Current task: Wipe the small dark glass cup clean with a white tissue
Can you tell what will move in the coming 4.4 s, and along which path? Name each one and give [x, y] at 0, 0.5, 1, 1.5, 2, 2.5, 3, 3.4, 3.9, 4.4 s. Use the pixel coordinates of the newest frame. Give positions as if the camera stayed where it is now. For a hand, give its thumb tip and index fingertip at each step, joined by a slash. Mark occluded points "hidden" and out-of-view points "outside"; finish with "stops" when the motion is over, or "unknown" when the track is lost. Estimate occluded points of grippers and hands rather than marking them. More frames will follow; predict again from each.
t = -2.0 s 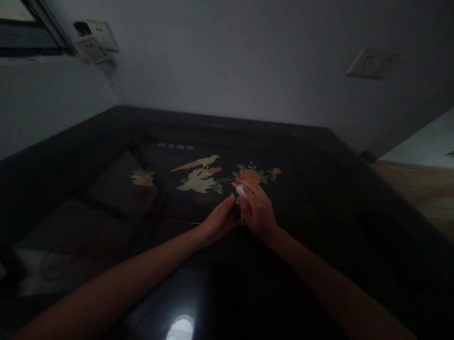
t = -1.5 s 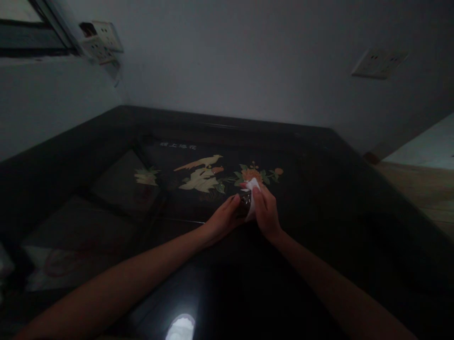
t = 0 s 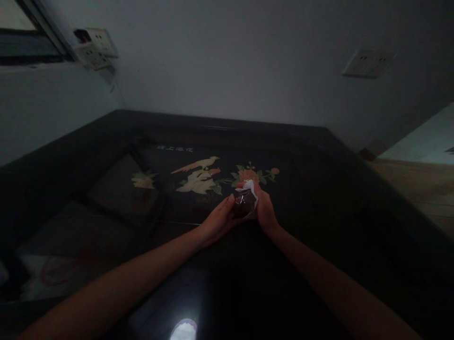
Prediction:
small dark glass cup: [243, 202] [237, 208] [242, 201] [245, 206] [241, 204] [241, 198] [245, 201] [241, 200] [237, 203] [232, 204]
white tissue: [251, 191] [236, 196] [250, 192] [253, 197] [247, 194] [249, 192] [259, 190] [260, 189] [243, 197] [237, 195]
left hand: [236, 194]/[246, 196] [239, 198]/[243, 198] [233, 192]/[244, 192] [235, 200]/[247, 194] [233, 193]/[244, 197] [241, 200]/[245, 198] [241, 202]/[246, 196] [237, 197]/[243, 195] [242, 206]/[246, 198] [242, 204]/[247, 201]
right hand: [256, 183]/[239, 186] [243, 194]/[231, 186] [254, 183]/[239, 186] [259, 193]/[241, 188] [254, 190]/[239, 188] [254, 184]/[240, 183] [265, 175]/[253, 176] [268, 171]/[255, 173] [249, 193]/[237, 191] [240, 196]/[231, 195]

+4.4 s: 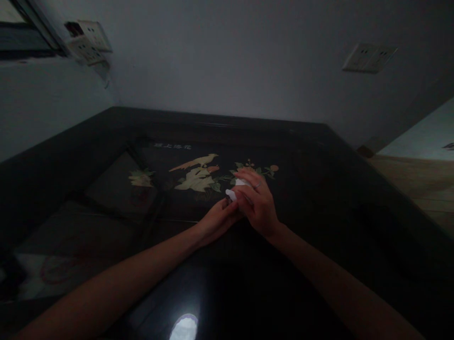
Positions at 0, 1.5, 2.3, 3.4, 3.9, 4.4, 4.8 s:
small dark glass cup: [230, 201] [235, 203] [244, 200] [237, 204] [237, 206] [242, 198] [233, 204]
white tissue: [235, 192] [238, 194] [248, 187] [236, 191] [236, 193] [245, 186] [231, 195]
right hand: [238, 193]/[229, 192] [243, 184]/[230, 190] [251, 181]/[238, 187] [244, 186]/[231, 183] [243, 188]/[230, 188] [249, 181]/[237, 184] [241, 194]/[227, 189]

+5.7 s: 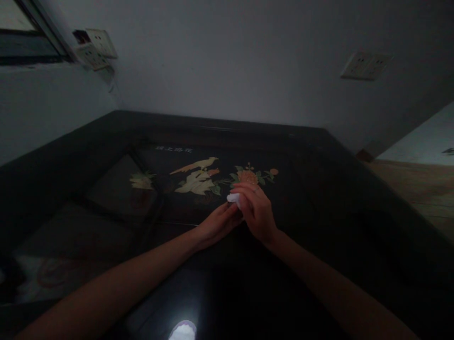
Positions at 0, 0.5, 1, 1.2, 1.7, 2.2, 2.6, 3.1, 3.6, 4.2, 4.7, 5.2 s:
small dark glass cup: [235, 208] [243, 199] [235, 213] [236, 207] [241, 203] [236, 206] [242, 201] [236, 205] [237, 206] [242, 199] [233, 209] [243, 199]
white tissue: [233, 198] [247, 190] [231, 203] [235, 198] [245, 190] [239, 194] [245, 189] [240, 194] [241, 196] [247, 189] [231, 198] [247, 188]
right hand: [243, 196]/[230, 194] [251, 185]/[238, 189] [240, 198]/[228, 197] [243, 192]/[230, 193] [252, 188]/[238, 187] [247, 189]/[233, 188] [252, 187]/[238, 188] [246, 188]/[233, 189] [247, 190]/[234, 190] [253, 184]/[239, 188] [238, 196]/[227, 194] [252, 185]/[238, 190]

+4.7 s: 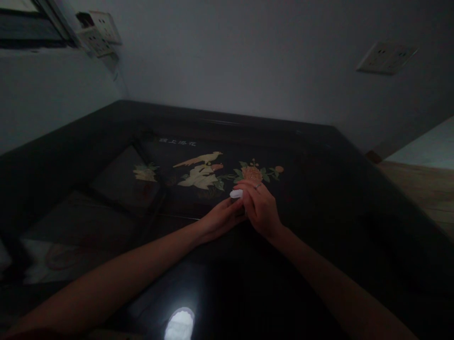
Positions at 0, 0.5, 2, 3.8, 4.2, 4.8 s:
small dark glass cup: [238, 205] [249, 195] [237, 206] [240, 205] [249, 197] [252, 201]
white tissue: [236, 194] [253, 184] [235, 196] [238, 194] [258, 195] [266, 212]
right hand: [245, 192]/[232, 190] [258, 181]/[244, 186] [243, 190]/[231, 192] [246, 190]/[235, 191] [256, 179]/[246, 185] [261, 203]/[260, 192]

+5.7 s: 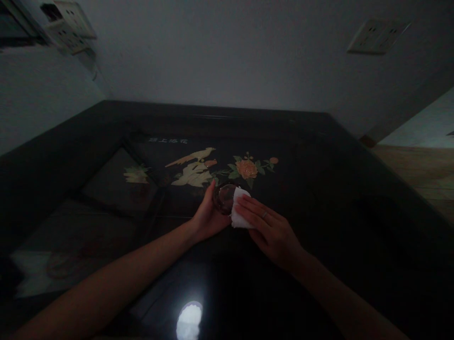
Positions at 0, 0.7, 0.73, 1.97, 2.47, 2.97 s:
small dark glass cup: [226, 198] [233, 198] [233, 198] [234, 197] [226, 205] [237, 196]
white tissue: [240, 209] [238, 219] [236, 218] [234, 220] [236, 210] [229, 213]
left hand: [218, 182]/[237, 189] [226, 186]/[244, 189] stops
right hand: [253, 224]/[232, 206] [242, 236]/[219, 222] [241, 236]/[218, 221] [242, 234]/[222, 219] [253, 217]/[234, 201] [238, 230]/[218, 212]

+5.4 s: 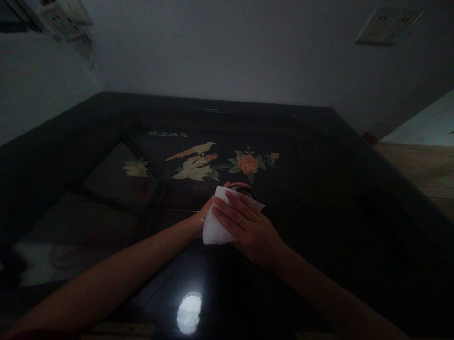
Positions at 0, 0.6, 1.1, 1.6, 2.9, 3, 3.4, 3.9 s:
small dark glass cup: [239, 192] [238, 190] hidden hidden [235, 190] [235, 192] [234, 192] [229, 190]
right hand: [230, 230]/[215, 207] [233, 225]/[218, 203] [231, 229]/[217, 205] [233, 233]/[216, 207] [236, 233]/[223, 204] stops

